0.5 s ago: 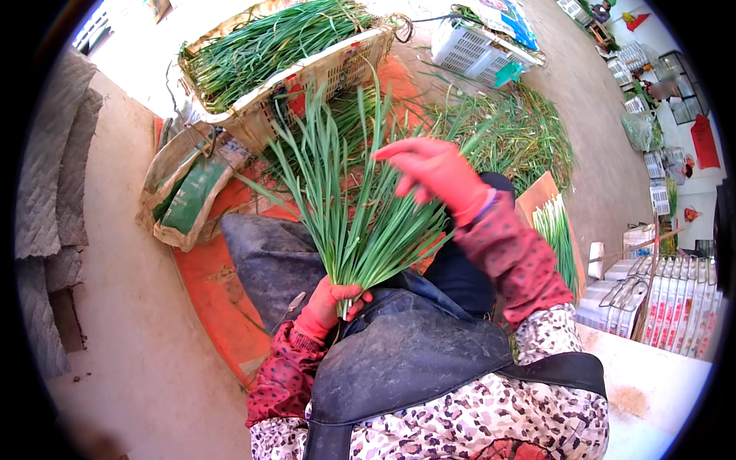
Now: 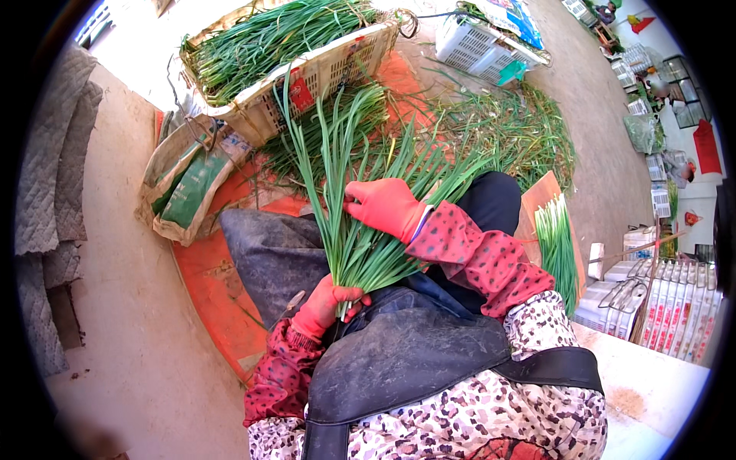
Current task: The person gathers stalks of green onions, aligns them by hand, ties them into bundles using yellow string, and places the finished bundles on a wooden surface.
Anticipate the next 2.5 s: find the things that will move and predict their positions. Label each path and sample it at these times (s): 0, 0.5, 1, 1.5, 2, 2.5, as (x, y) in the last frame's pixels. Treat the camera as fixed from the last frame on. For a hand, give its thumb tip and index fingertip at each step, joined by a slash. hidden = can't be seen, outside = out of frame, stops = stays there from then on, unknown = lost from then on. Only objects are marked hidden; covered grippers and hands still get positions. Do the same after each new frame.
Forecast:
bunch of green onions: (360, 232) (364, 221) (345, 206) (290, 246) (293, 252) (289, 253)
left hand: (360, 291)/(366, 285) (358, 289)/(366, 286) (342, 281)/(343, 271) (251, 292)/(262, 248) (257, 314)/(262, 277) (260, 319)/(265, 282)
right hand: (347, 205)/(352, 200) (492, 92)/(490, 94) (448, 124)/(439, 123) (456, 136)/(447, 136) (377, 188)/(367, 184) (351, 220)/(347, 215)

